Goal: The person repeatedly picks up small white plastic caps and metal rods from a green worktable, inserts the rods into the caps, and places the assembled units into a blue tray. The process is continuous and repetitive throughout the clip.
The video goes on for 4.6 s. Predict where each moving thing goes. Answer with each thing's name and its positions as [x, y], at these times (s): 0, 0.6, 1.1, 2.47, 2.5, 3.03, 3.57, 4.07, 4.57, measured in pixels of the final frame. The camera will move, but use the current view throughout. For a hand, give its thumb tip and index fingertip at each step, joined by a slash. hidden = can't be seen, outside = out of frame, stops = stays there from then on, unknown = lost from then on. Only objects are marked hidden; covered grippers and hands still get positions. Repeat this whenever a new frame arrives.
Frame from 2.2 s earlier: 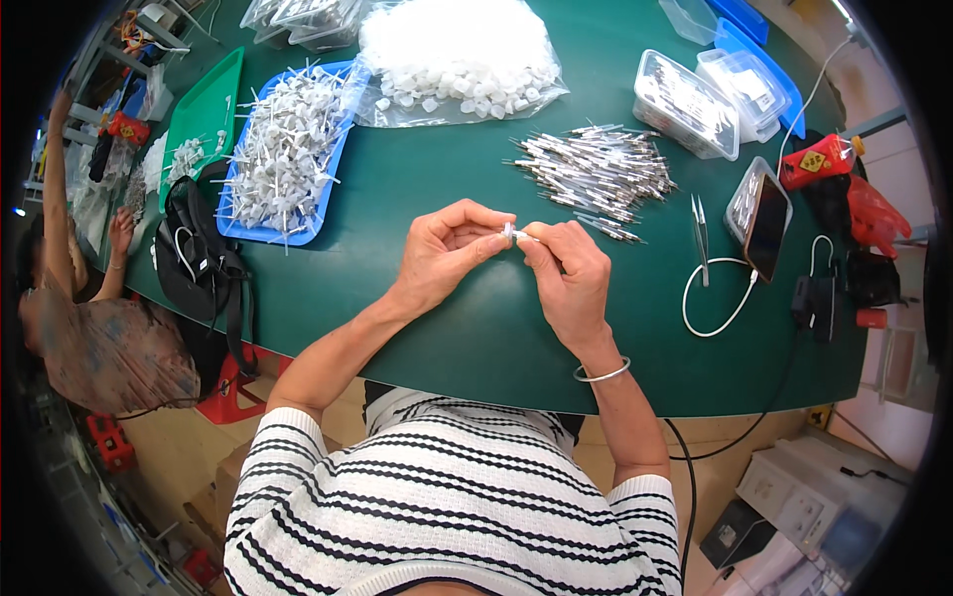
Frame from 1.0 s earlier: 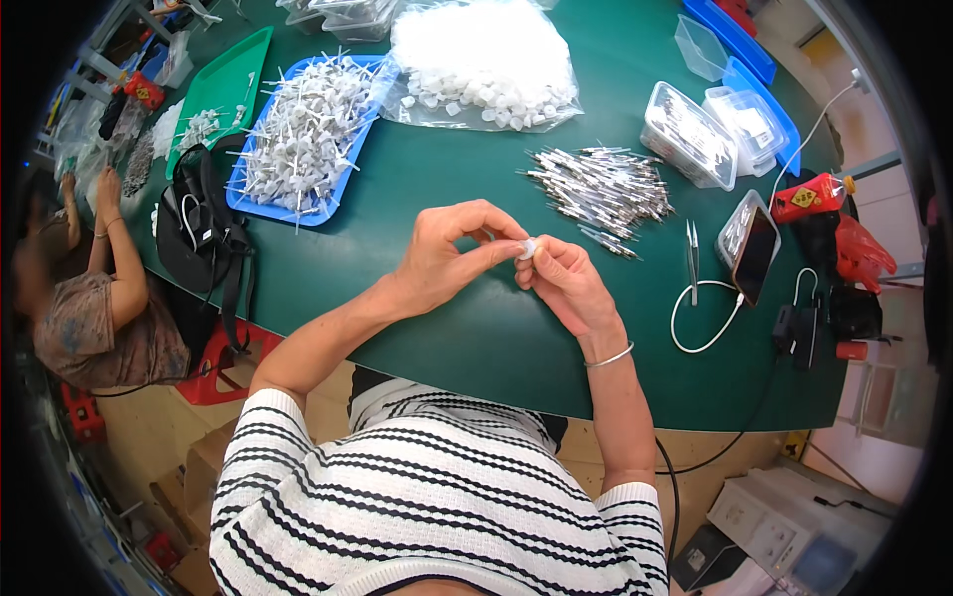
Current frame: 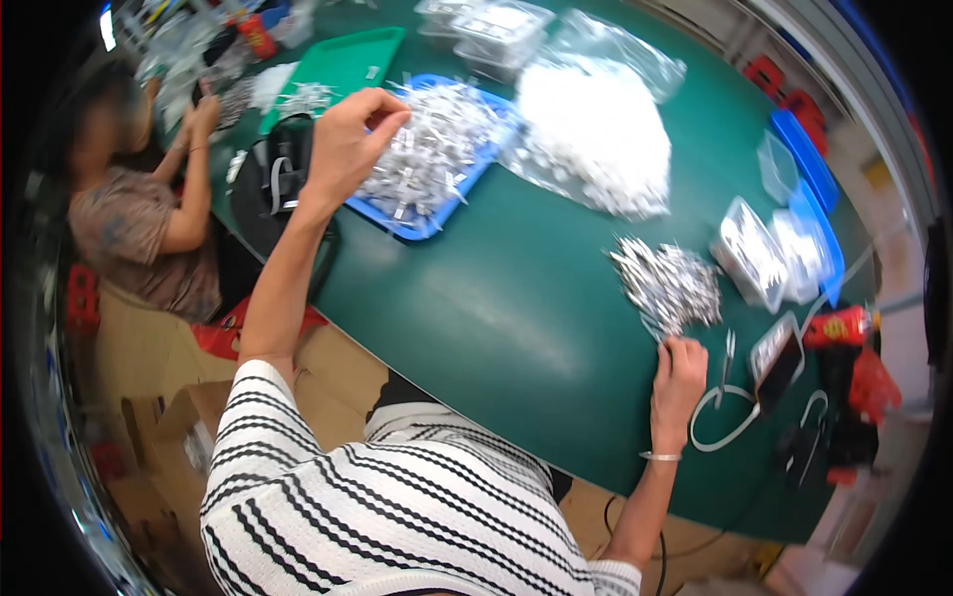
thin metal rod: hidden [653, 305] [649, 312] [629, 304] [629, 304] [627, 307] [621, 310] stops
left hand: [405, 114]/[402, 111] [522, 174]/[525, 167] [573, 213]/[576, 203] [577, 292]/[587, 291] stops
right hand: [667, 349]/[671, 344] [653, 314]/[648, 300] [653, 316]/[651, 305] [623, 307]/[627, 298] [622, 307]/[626, 299] [614, 309]/[621, 302] [608, 311]/[615, 304] stops

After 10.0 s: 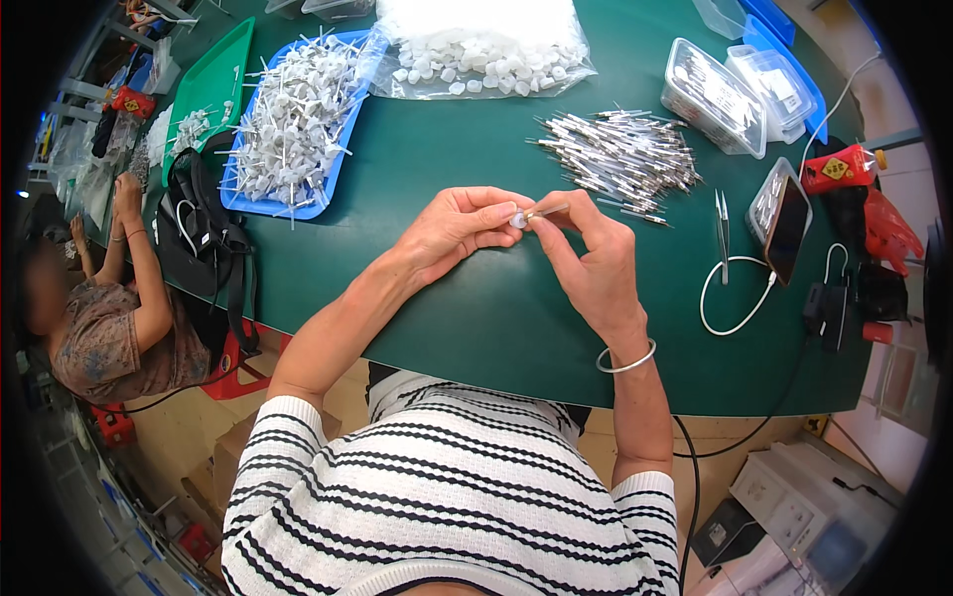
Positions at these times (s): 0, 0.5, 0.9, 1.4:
left hand: [510, 205]/[527, 204] [505, 200]/[520, 194] [507, 209]/[517, 188] [508, 217]/[519, 206]
right hand: [538, 221]/[547, 209] [538, 221]/[540, 210] [533, 221]/[540, 219] [532, 224]/[544, 231]

